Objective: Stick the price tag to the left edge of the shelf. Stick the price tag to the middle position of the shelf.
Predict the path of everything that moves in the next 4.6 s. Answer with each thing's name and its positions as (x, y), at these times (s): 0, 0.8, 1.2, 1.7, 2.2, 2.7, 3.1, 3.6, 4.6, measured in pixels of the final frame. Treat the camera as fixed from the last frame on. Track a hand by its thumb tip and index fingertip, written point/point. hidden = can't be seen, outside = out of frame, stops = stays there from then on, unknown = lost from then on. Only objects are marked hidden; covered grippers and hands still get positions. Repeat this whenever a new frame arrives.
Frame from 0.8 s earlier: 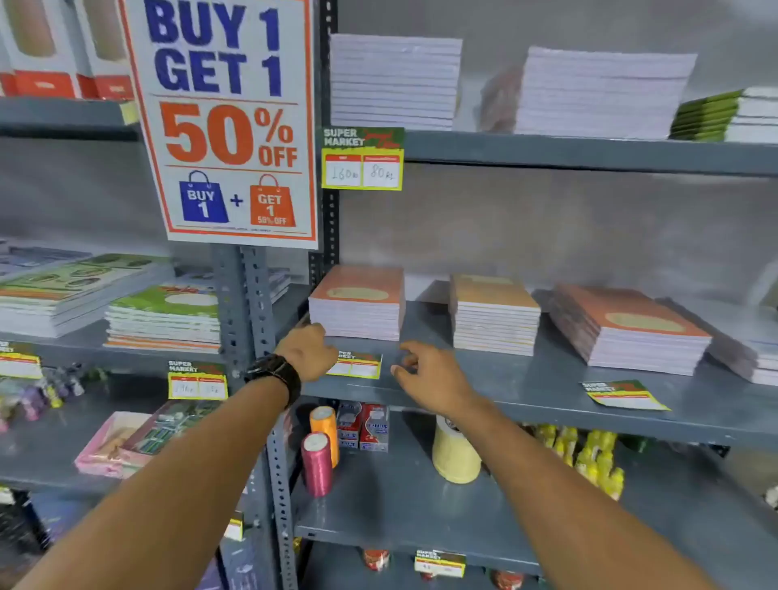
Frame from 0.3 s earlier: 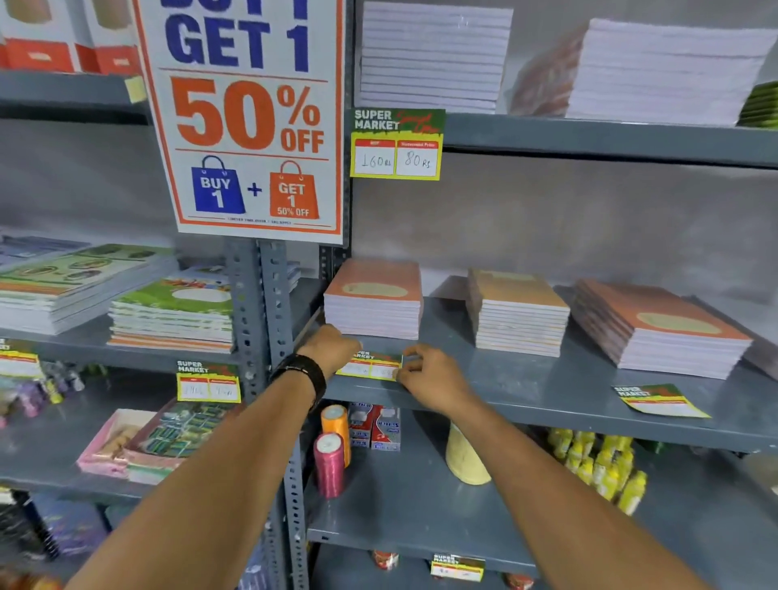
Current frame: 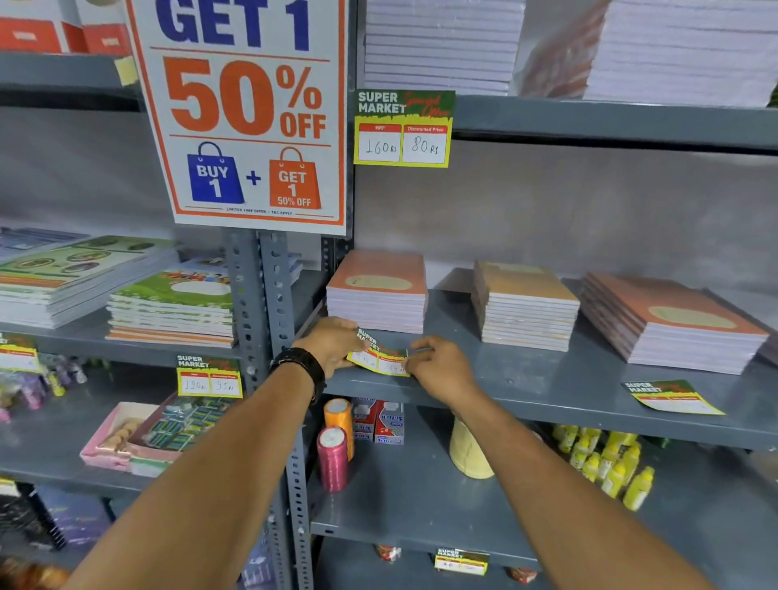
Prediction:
green and yellow price tag: (378, 354) (375, 409) (367, 405) stops
left hand: (366, 349)/(360, 333) (356, 396)/(355, 389) (352, 392)/(349, 388) (349, 394)/(349, 391) (349, 389)/(345, 387) (386, 446)/(381, 396) (391, 440)/(374, 390) (464, 431)/(458, 385) (663, 392)/(643, 370)
right hand: (407, 363)/(410, 349) (391, 397)/(394, 396) (379, 393)/(378, 387) (378, 390)/(386, 392) (380, 390)/(393, 389) (414, 390)/(419, 386) (419, 395)/(422, 384) (498, 400)/(494, 386) (687, 396)/(679, 374)

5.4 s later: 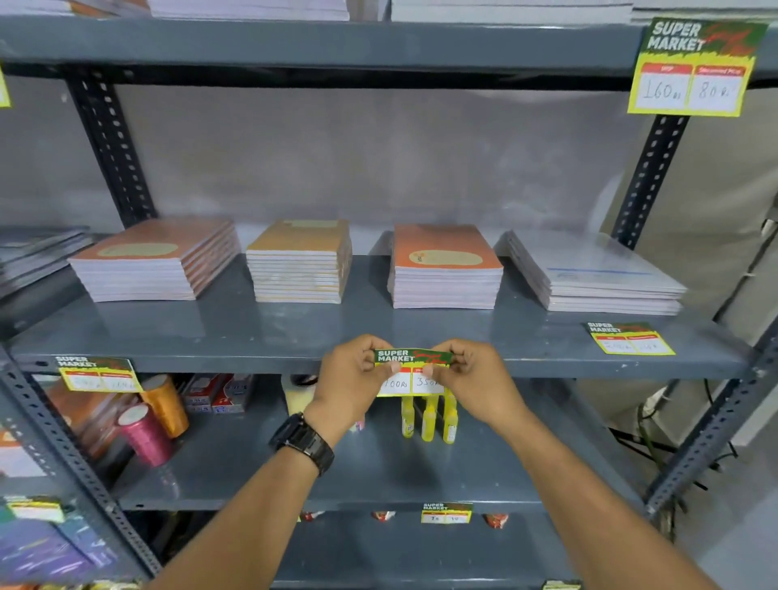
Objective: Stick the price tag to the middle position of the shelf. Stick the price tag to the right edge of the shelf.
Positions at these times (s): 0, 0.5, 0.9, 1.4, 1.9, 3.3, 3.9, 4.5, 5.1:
green and yellow price tag: (412, 372) (412, 378) (409, 374) (397, 377) (411, 373) (434, 378) stops
green and yellow price tag: (630, 339) (630, 339) (630, 339) (630, 339) (630, 339) (626, 340) (644, 359) (644, 385) (638, 380)
left hand: (398, 366)/(394, 358) (397, 379)/(390, 371) (395, 372)/(387, 365) (384, 368)/(367, 353) (376, 367)/(365, 352) (616, 329)/(585, 308) (633, 346)/(634, 336) (633, 377)/(628, 372) (627, 368)/(619, 365)
right hand: (425, 369)/(425, 362) (427, 377)/(427, 374) (424, 373)/(428, 373) (413, 400)/(410, 369) (418, 420)/(405, 377) (662, 335)/(661, 321) (662, 356)/(659, 341) (659, 377)/(656, 366) (650, 373)/(663, 369)

